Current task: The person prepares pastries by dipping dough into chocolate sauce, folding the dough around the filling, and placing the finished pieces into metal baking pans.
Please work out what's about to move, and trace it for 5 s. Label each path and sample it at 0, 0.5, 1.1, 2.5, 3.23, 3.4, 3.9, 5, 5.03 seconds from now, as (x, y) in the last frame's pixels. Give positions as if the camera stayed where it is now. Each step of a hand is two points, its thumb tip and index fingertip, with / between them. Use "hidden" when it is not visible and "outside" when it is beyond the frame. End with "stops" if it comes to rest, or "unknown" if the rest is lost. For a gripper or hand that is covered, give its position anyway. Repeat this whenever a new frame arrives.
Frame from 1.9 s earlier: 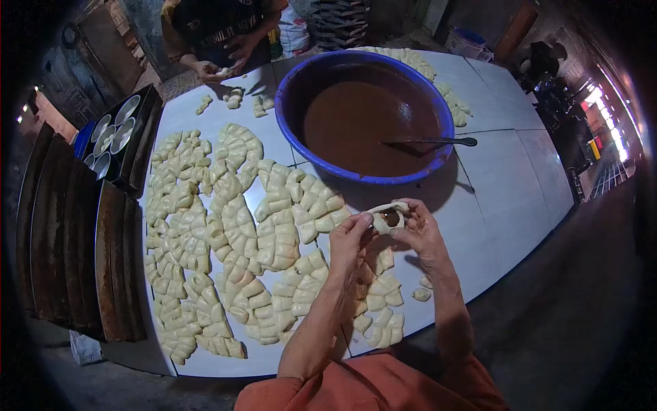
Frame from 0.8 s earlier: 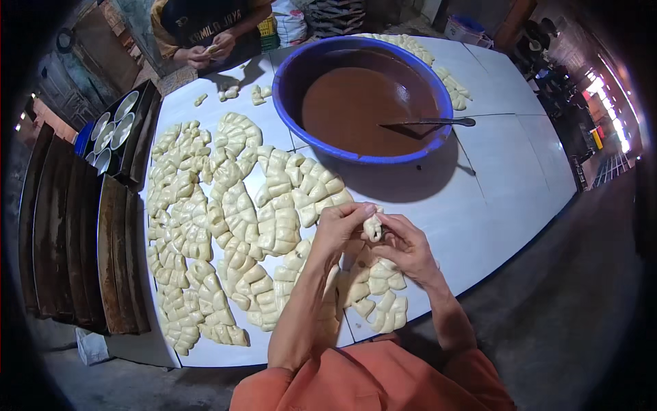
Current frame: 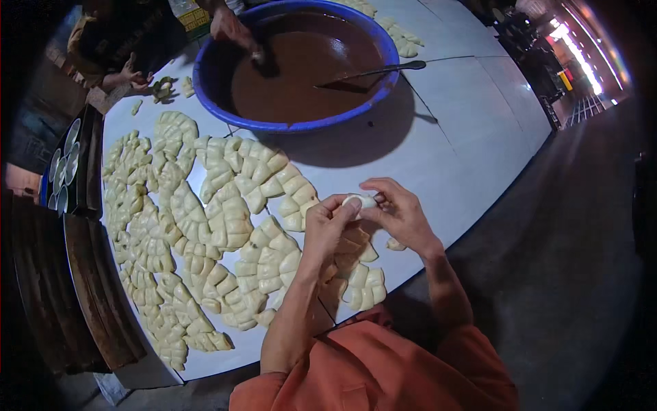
pale dough piece: (359, 202) (384, 221) (386, 233) stops
pale dough piece: hidden hidden hidden (368, 185) (313, 100) (304, 117) (314, 108) (351, 193) (350, 191)
left hand: (358, 202)/(362, 202) (379, 221)/(373, 213) (362, 224)/(356, 210) (352, 194)/(345, 179) (333, 192)/(330, 177) (322, 197)/(321, 185) (320, 162)/(324, 152) (346, 171)/(350, 172) (345, 170)/(349, 172)
right hand: (370, 200)/(372, 194) (390, 223)/(384, 216) (396, 218)/(392, 206) (363, 191)/(365, 174) (308, 90)/(309, 92) (305, 117)/(307, 116) (306, 87)/(307, 96) (357, 191)/(351, 181) (357, 196)/(350, 183)

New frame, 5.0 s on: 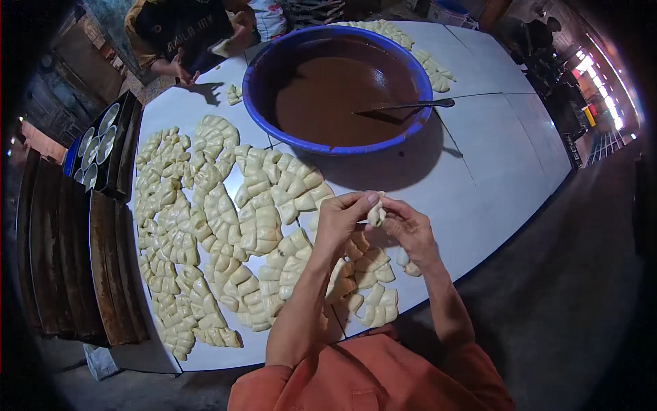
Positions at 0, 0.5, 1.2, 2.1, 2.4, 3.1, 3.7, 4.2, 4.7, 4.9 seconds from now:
pale dough piece: (377, 214) (382, 223) (390, 233) (415, 243) stops
pale dough piece: hidden hidden hidden hidden hidden (429, 266) (379, 228) (353, 156) (335, 138) (336, 127)
left hand: (374, 194)/(376, 196) (378, 216)/(383, 213) (392, 229)/(394, 223) (394, 242)/(391, 238) (364, 259)/(365, 251) (361, 275)/(365, 260) (359, 226)/(352, 207) (368, 206)/(353, 183) (332, 221)/(335, 214) (333, 202)/(339, 195)
right hand: (382, 219)/(377, 206) (380, 220)/(389, 211) (396, 225)/(396, 224) (422, 241)/(420, 235) (400, 279)/(405, 269) (428, 266)/(426, 246) (374, 239)/(381, 227) (361, 142)/(359, 136) (332, 137)/(335, 138) (328, 111)/(328, 115)

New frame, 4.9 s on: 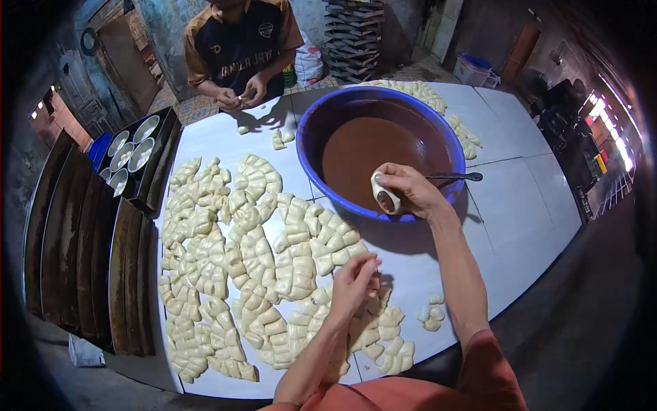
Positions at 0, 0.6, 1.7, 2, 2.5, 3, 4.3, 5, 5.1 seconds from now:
pale dough piece: (386, 194) (403, 262) (432, 293) (449, 306) stops
pale dough piece: hidden hidden hidden hidden hidden hidden (414, 313) (399, 205) (392, 189)
left hand: (373, 260)/(377, 254) (386, 260)/(388, 257) (431, 292)/(431, 290) (438, 287)/(436, 288) (435, 296)/(435, 293) (407, 309)/(411, 294) (408, 321)/(407, 310) (403, 273)/(396, 253) (394, 274)/(390, 258)
right hand: (382, 179)/(380, 182) (400, 274)/(405, 254) (432, 283)/(438, 282) (451, 309)/(453, 302) (449, 308)/(449, 306) (431, 336)/(436, 327) (417, 313)/(421, 306) (403, 192)/(401, 194) (393, 179)/(391, 180)

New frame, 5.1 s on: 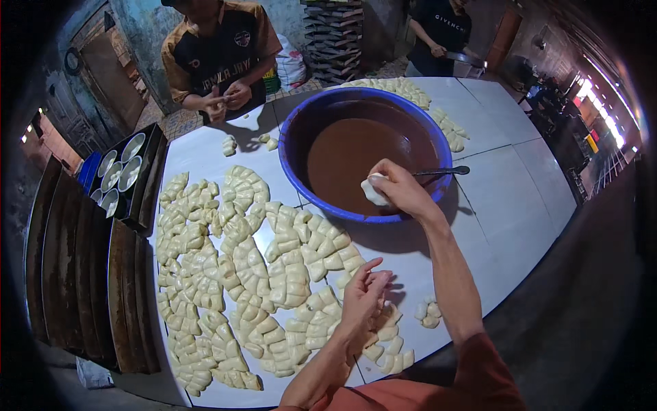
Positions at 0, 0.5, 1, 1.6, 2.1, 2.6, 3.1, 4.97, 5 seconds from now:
pale dough piece: (375, 190) (369, 203) (391, 230) (379, 244) (375, 265) (384, 275) (401, 189) hidden hidden
left hand: (385, 275)/(380, 259) (369, 275)/(370, 265) (372, 235)/(386, 232) (367, 246)/(369, 241) (372, 248)/(377, 251) (381, 267)/(387, 266) (400, 175)/(400, 190) (339, 160)/(336, 161) (342, 159)/(337, 159)
right hand: (374, 180)/(373, 181) (362, 197)/(364, 199) (403, 206)/(398, 208) (375, 258)/(382, 232) (381, 267)/(378, 256) (388, 268)/(392, 264) (410, 181)/(412, 183) (382, 231)/(374, 218) (383, 231)/(373, 217)

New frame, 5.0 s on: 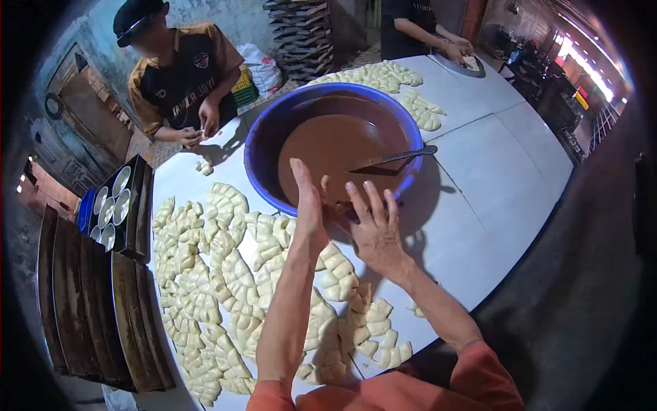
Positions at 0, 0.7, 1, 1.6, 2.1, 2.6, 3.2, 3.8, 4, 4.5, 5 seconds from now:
pale dough piece: hidden hidden hidden (343, 274) (343, 270) (360, 257) (354, 275) (350, 245) (345, 195) (326, 205) (362, 243)
left hand: (294, 163)/(300, 161) (265, 191)/(291, 169) (257, 197)/(295, 181) (337, 265)/(292, 221) (344, 293)/(331, 268) (354, 285)/(337, 259) (351, 272)/(345, 256) (389, 262)/(378, 235) (382, 277)/(377, 254) (354, 275)/(354, 262) (358, 242)/(371, 240)
right hand: (356, 226)/(344, 214) (383, 233)/(378, 207) (362, 221)/(341, 197) (382, 270)/(383, 266) (343, 272)/(355, 266) (370, 250)/(367, 239) (364, 269)/(367, 260) (375, 217)/(372, 216) (352, 174)/(350, 174) (330, 195)/(334, 196) (384, 215)/(378, 216)

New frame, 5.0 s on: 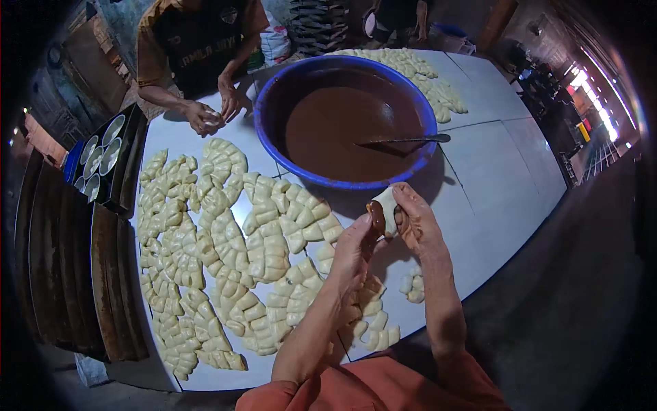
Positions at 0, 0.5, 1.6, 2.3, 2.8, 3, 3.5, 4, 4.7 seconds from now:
pale dough piece: (384, 213) (385, 236) (404, 263) (447, 299) (437, 289) (441, 288) (439, 290) hidden hidden
cluster of filled dough balls: (415, 286) (415, 286) (415, 286) (415, 286) (415, 286) (423, 282) (424, 284) (428, 281) (344, 277)
left hand: (367, 215)/(379, 216) (378, 237)/(376, 231) (391, 256)/(394, 249) (408, 295)/(403, 280) (402, 295)/(413, 261) (402, 296)/(408, 260) (402, 303)/(408, 262) (415, 288)/(415, 264) (357, 290)/(338, 242)
right hand: (398, 191)/(391, 192) (383, 247)/(385, 235) (398, 257)/(405, 248) (433, 308)/(438, 295) (423, 295)/(432, 284) (429, 294)/(438, 282) (427, 289)/(437, 273) (425, 285)/(432, 269) (359, 279)/(354, 254)

